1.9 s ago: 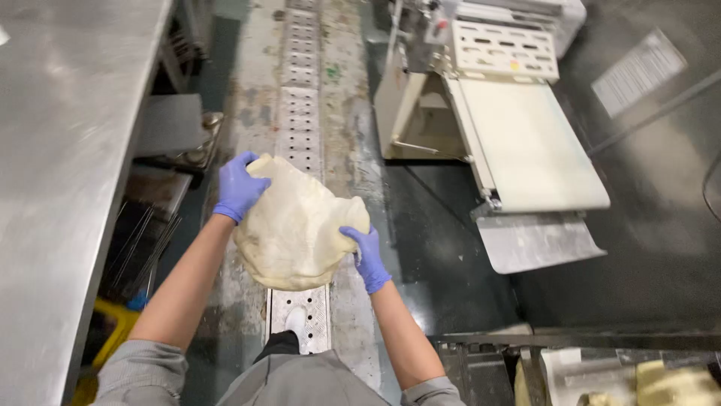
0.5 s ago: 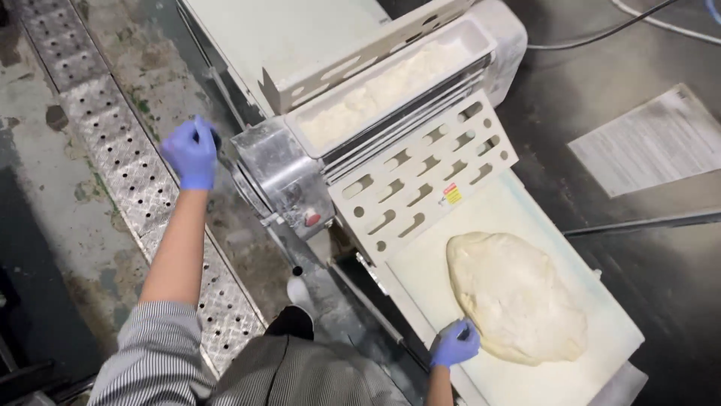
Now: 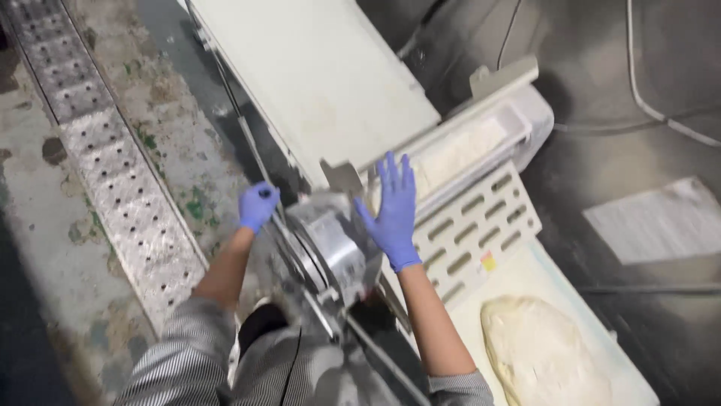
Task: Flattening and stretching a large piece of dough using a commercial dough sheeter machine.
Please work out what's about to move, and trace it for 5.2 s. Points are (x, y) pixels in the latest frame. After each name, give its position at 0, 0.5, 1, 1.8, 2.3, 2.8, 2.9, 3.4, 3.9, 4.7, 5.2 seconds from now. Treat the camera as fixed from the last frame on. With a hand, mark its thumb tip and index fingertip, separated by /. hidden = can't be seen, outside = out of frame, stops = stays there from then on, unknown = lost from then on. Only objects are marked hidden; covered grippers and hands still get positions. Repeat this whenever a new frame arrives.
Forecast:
slotted white safety guard: (434, 126) (387, 154) (380, 145) stops
thickness lever with large black knob: (266, 196) (273, 213) (275, 213) (275, 213) (273, 211) (272, 208) (272, 208) (270, 206) (269, 213) hidden hidden
metal control bar with small black end knobs: hidden (301, 253) (294, 275) (301, 291) (305, 305) (305, 305) (305, 305) (305, 305) (304, 285) (323, 315) (330, 314)
left hand: (279, 190)/(274, 195) (282, 207)/(275, 210) (281, 238)/(278, 230) (274, 252)/(286, 236) (292, 200)/(287, 214) unknown
right hand: (358, 195)/(380, 163) (292, 163)/(299, 160) (422, 210)/(444, 210) (440, 336)/(440, 344) (445, 337)/(446, 345) (438, 336)/(439, 343) (437, 336)/(438, 344) (429, 333)/(434, 343) (338, 348)/(347, 342) (313, 339)/(339, 331) (312, 336)/(341, 327)

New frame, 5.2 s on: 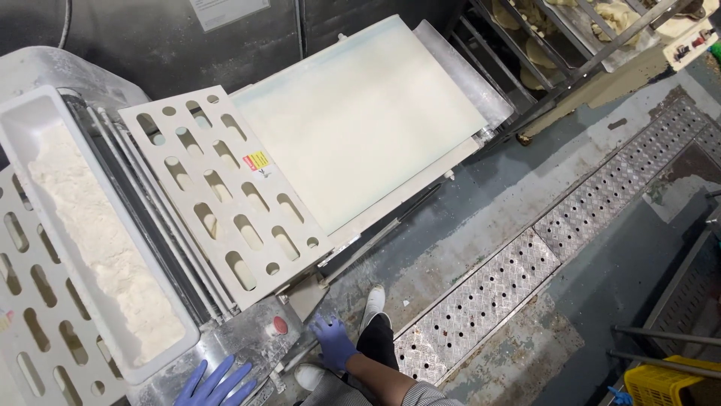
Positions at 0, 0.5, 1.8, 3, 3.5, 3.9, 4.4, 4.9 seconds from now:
thickness lever with large black knob: hidden outside outside outside outside (273, 396) stops
metal control bar with small black end knobs: (287, 363) (284, 375) (282, 405) outside outside outside outside outside
left hand: outside/(252, 378) outside/(253, 381) outside outside/(281, 385) outside/(278, 392) outside/(274, 397) outside/(277, 392) outside/(272, 404)
right hand: (318, 357)/(310, 324) (321, 360)/(314, 325) (321, 356)/(331, 340) (258, 353)/(265, 358) (268, 345)/(272, 350) (271, 337)/(275, 340) (281, 335)/(285, 336) (321, 345)/(326, 331)

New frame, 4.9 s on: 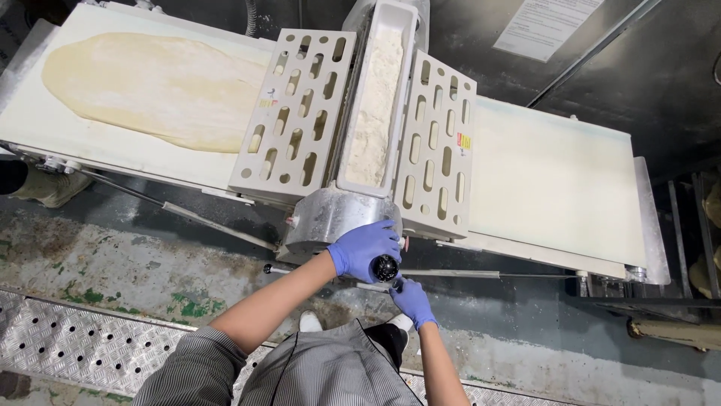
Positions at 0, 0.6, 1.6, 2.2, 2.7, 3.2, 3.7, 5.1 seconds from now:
thickness lever with large black knob: (384, 268) (396, 271) (394, 268) (394, 269) (393, 269) (395, 271) (393, 274) (399, 272)
metal control bar with small black end knobs: (338, 281) (336, 278) (330, 276) (327, 278) (326, 277) (325, 279) (317, 280) (336, 279)
left hand: (385, 278)/(391, 267) (393, 276)/(402, 261) (394, 272)/(405, 257) (395, 273)/(403, 258) (394, 274)/(404, 258) (394, 272)/(403, 258) (394, 282)/(404, 263) (396, 272)/(395, 259)
right hand: (390, 289)/(398, 285) (374, 301)/(386, 282) (375, 301)/(386, 277) (373, 301)/(387, 281) (374, 300)/(386, 282) (374, 300)/(385, 284) (373, 302)/(387, 283) (402, 231)/(400, 221)

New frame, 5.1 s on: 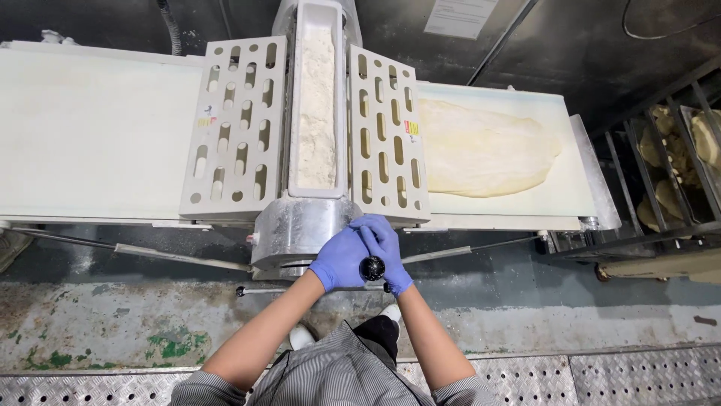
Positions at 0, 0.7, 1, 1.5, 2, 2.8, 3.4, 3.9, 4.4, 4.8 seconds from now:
thickness lever with large black knob: (372, 268) (374, 266) (377, 264) (380, 262) (375, 266) (371, 262) (369, 266) (384, 256) stops
left hand: (369, 269)/(366, 257) (374, 271)/(372, 252) (373, 276)/(368, 255) (374, 274)/(372, 256) (374, 269)/(373, 250) (369, 248)/(370, 235) (371, 246)/(370, 231) (477, 195)/(461, 191) (511, 180)/(491, 166) (515, 180)/(493, 165)
right hand: (368, 227)/(364, 218) (350, 157)/(347, 128) (369, 136)/(381, 113) (390, 164)/(407, 147) (399, 216)/(420, 196) (378, 295)/(372, 278) (408, 250)/(398, 239) (490, 187)/(494, 162) (537, 167)/(543, 145) (537, 150)/(545, 129)

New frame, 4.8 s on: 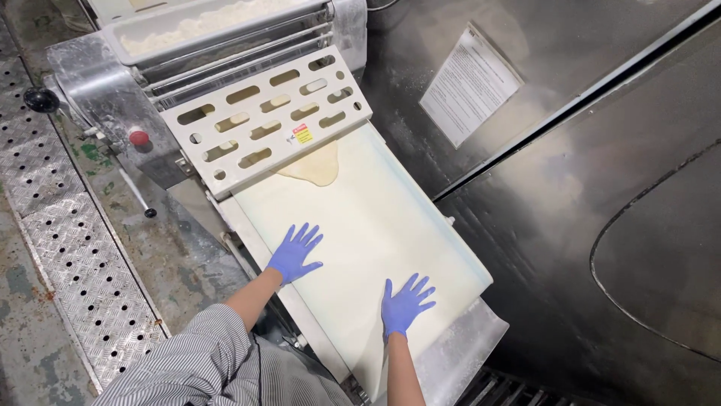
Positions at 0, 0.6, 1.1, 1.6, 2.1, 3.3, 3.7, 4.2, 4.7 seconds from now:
large piece of pale dough: (315, 166) (315, 166) (326, 204) (287, 149) (336, 183) (466, 301) (456, 306) (430, 297) (406, 163)
metal control bar with small black end knobs: (118, 167) (118, 167) (118, 167) (121, 179) (117, 182) (129, 194) stops
left hand: (321, 266)/(322, 235) (281, 255)/(287, 240) (112, 239)/(122, 238) (144, 201)/(151, 210) (147, 193)/(155, 207) (437, 311)/(437, 306) (447, 319)/(472, 333) (423, 295)/(435, 294) (407, 142)/(413, 145)
right hand: (389, 281)/(419, 275) (388, 266)/(412, 262) (402, 293)/(419, 304) (340, 198)/(350, 187) (354, 276)/(384, 269) (405, 327)/(412, 326) (405, 352)/(419, 365) (403, 339)/(421, 348) (425, 231)/(441, 222)

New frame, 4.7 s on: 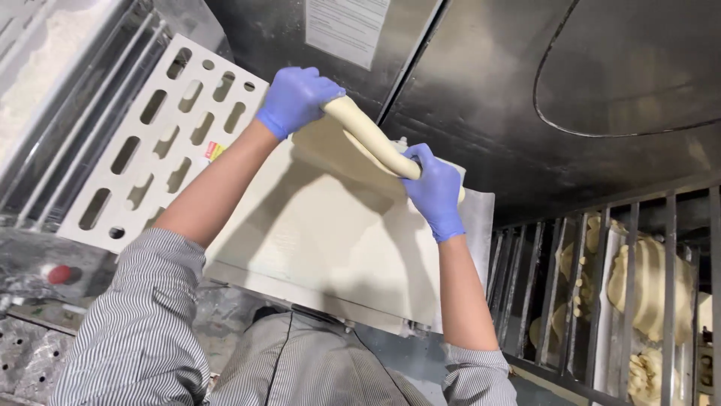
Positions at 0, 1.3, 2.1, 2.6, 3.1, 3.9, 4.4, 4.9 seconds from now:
large piece of pale dough: (363, 152) (281, 192) (236, 207) stops
metal control bar with small black end knobs: (93, 310) (93, 310) (80, 291) (37, 289) (33, 300) (33, 300) (29, 296) (11, 297)
left hand: (330, 101)/(337, 100) outside (26, 317)/(10, 283) (5, 304)/outside outside outside outside outside
right hand: (398, 175)/(407, 159) (263, 219)/(286, 193) (211, 244)/(229, 239) (220, 233)/(227, 229) (233, 234)/(233, 233) (231, 240)/(229, 236) (109, 307)/(127, 308) (96, 312)/(121, 312)

